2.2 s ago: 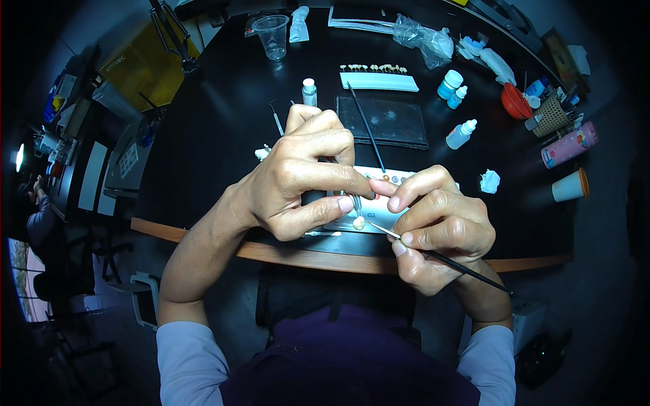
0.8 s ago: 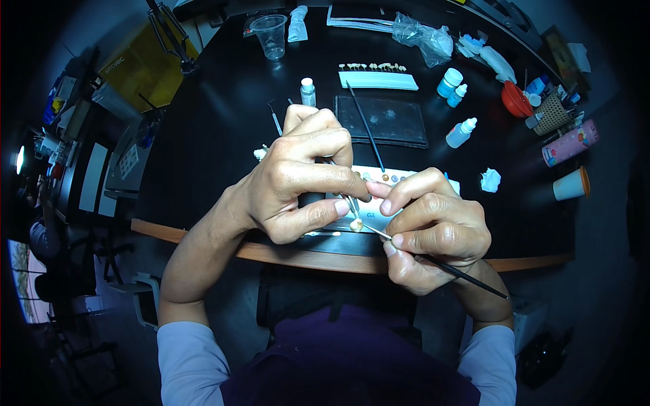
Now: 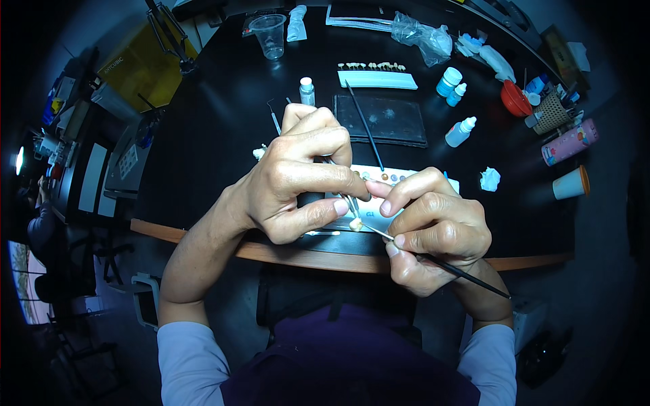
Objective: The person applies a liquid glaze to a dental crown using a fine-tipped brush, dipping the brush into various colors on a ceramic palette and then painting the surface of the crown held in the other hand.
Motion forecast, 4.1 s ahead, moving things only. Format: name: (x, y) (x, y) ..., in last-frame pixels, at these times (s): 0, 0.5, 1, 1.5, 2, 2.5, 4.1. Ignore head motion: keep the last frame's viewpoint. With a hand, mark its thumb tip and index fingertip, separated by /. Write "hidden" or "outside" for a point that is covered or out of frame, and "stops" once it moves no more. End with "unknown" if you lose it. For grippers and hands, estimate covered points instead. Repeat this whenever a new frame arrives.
metal tweezers: (337, 173) (336, 172) (335, 171) (335, 176) (334, 175) (334, 173) (323, 170)

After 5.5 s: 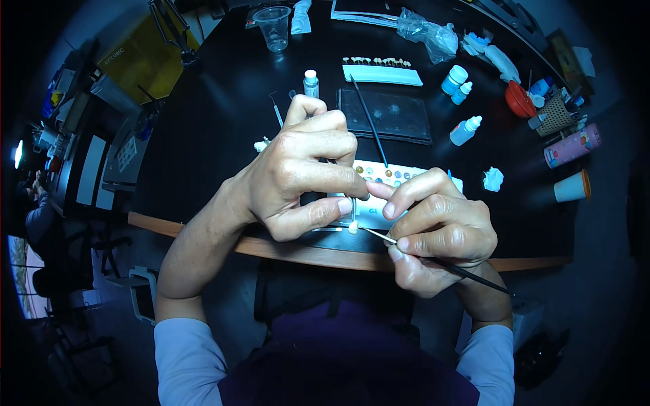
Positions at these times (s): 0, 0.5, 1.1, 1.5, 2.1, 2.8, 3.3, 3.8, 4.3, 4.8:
fine-tipped black brush: (439, 262) (439, 262) (439, 263) (438, 267) (441, 266) (429, 272) stops
metal tweezers: (335, 171) (334, 168) (337, 173) (340, 181) (344, 187) (347, 196) (345, 190) (342, 183) (343, 183) (336, 176)
left hand: (341, 214)/(352, 194) (342, 213)/(354, 192) (342, 212)/(354, 191) (345, 214)/(358, 194) (349, 212)/(361, 198) (347, 216)/(363, 204) unknown
right hand: (393, 246)/(401, 249) (390, 244)/(398, 247) (390, 247)/(400, 248) (390, 250)/(397, 251) (395, 251)/(401, 254) (383, 252)/(386, 256) (383, 255)/(386, 259) (388, 254)/(392, 259) stops

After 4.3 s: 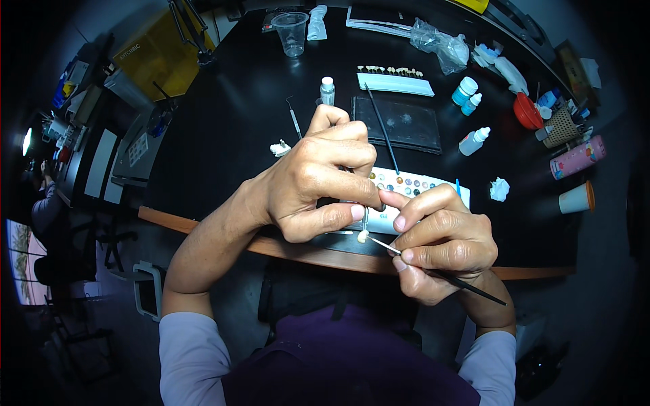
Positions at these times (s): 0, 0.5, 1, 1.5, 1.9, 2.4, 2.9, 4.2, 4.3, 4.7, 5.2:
metal tweezers: (355, 187) (349, 180) (336, 164) (334, 166) (335, 166) (336, 167) (337, 168) (336, 168) (337, 168) (338, 167) (360, 199)
left hand: (351, 222)/(366, 204) (350, 223)/(367, 203) (348, 213)/(351, 196) (347, 216)/(350, 198) (346, 217)/(353, 197) (346, 220)/(359, 196) (347, 220)/(345, 201) (344, 221)/(358, 196) (344, 222)/(360, 196) (348, 219)/(356, 196) (361, 218)/(371, 203)

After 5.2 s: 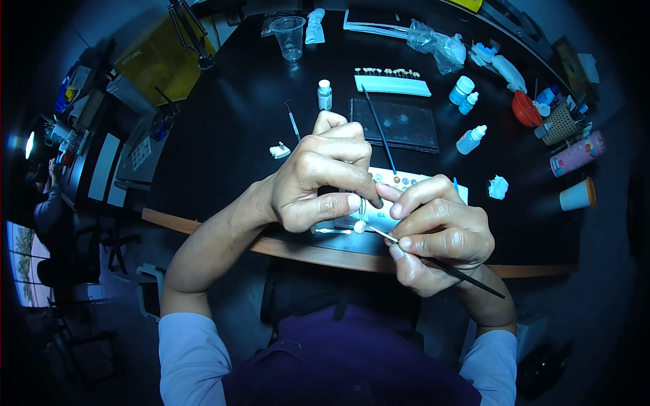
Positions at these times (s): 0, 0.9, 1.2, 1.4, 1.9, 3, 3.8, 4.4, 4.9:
metal tweezers: (357, 197) (356, 192) (357, 192) (357, 192) (357, 193) (358, 195) (367, 185) (366, 190) (363, 190)
dental crown: (360, 226) (358, 230) (357, 229) (357, 230) (357, 229) (360, 224) (374, 207) (371, 217) (369, 226)
left hand: (357, 215)/(368, 202) (353, 217)/(369, 202) (353, 216)/(369, 201) (353, 216)/(369, 201) (353, 217)/(367, 202) (358, 210)/(369, 199) (366, 191)/(384, 183) (364, 201)/(380, 191) (360, 209)/(379, 188)

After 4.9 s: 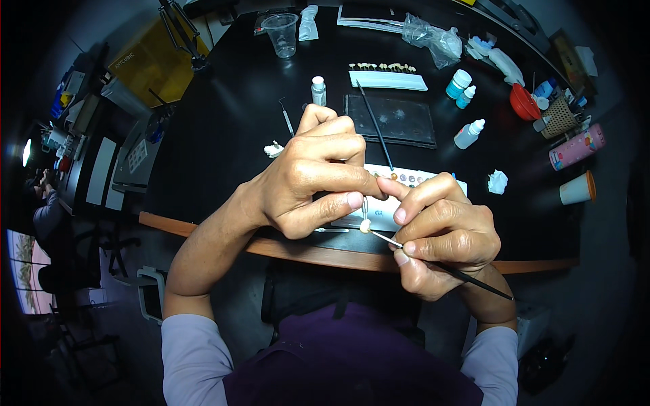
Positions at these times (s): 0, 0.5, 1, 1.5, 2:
metal tweezers: (357, 189) (348, 179) (345, 175) (342, 173) (329, 175)
left hand: (354, 210)/(374, 186) (354, 213)/(364, 196) (351, 218)/(373, 193) (349, 215)/(374, 192) (347, 221)/(361, 197)

